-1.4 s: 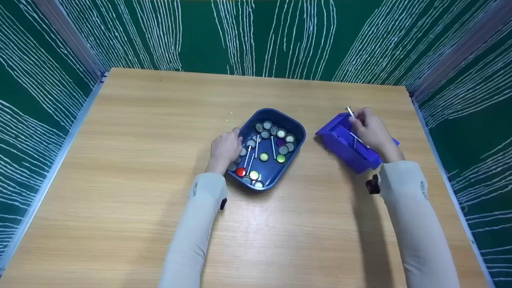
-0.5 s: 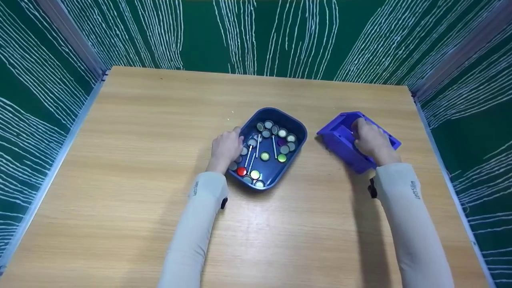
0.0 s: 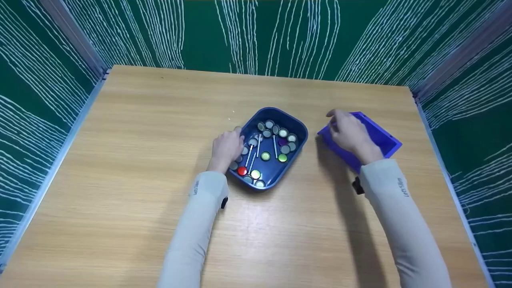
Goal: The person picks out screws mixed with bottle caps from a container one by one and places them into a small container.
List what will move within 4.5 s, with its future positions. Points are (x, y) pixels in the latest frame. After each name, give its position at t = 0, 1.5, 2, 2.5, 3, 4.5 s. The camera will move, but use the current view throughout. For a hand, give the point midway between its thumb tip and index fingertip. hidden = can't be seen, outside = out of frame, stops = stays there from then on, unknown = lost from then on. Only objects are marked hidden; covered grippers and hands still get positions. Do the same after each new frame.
silver screw: (252, 163) (255, 169) (253, 165) (253, 170) (257, 156) (323, 118)
right hand: (339, 119) (269, 167) (274, 162) (270, 168) (270, 156) (335, 122)

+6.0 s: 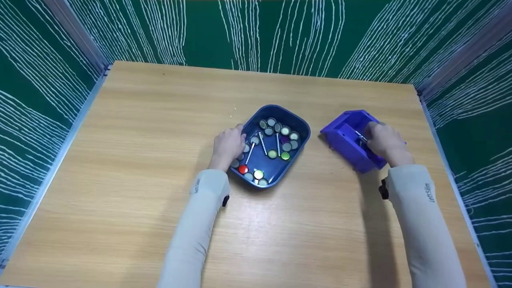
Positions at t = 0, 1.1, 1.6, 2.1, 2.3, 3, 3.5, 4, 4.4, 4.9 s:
silver screw: (278, 145) (278, 145) (278, 145) (274, 142) (275, 142) (273, 143) (274, 129) (279, 125) (285, 121) (307, 112)
right hand: (377, 134) (303, 135) (290, 145) (288, 148) (290, 148) (287, 148) (287, 135) (288, 130) (296, 127) (318, 118)

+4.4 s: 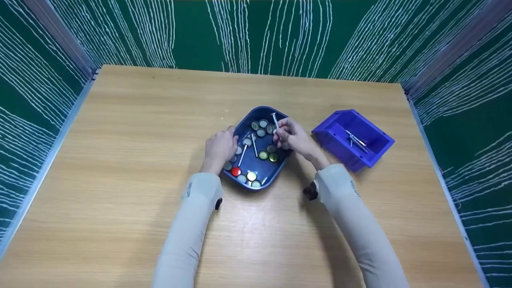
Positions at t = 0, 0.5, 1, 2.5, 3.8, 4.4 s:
silver screw: (276, 122) (297, 113) (326, 105) (348, 133) hidden hidden
right hand: (287, 127) (308, 119) (338, 110) (354, 118) (277, 138) (269, 146)

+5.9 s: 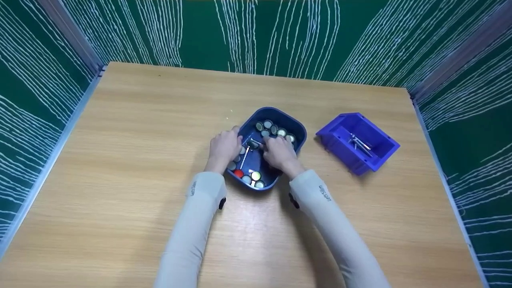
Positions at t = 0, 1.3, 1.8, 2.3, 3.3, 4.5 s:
silver screw: (257, 142) (258, 135) (270, 124) (288, 117) (356, 112) (352, 135)
right hand: (274, 146) (272, 138) (282, 129) (297, 122) (360, 116) (361, 125)

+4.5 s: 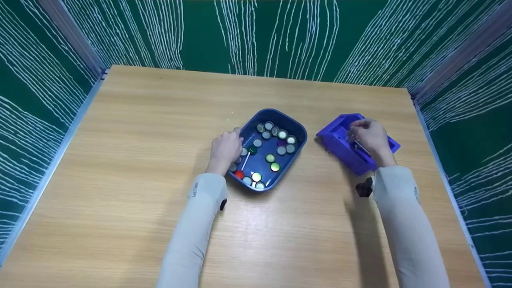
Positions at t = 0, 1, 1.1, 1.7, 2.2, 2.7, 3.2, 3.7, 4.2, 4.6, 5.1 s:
silver screw: (246, 161) (246, 161) (246, 161) (246, 161) (246, 165) (249, 165) (251, 151) (250, 148) (249, 148) (251, 143) (280, 119)
right hand: (361, 125) (291, 130) (283, 134) (261, 159) (262, 161) (266, 160) (265, 152) (266, 148) (264, 150) (265, 144) (293, 121)

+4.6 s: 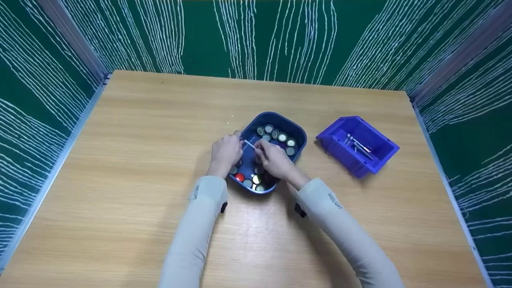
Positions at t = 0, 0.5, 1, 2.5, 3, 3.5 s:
silver screw: (251, 146) (280, 122) (305, 112) (353, 139) (353, 142) hidden
right hand: (265, 147) (293, 124) (320, 113) (364, 131) (365, 132) (362, 127)

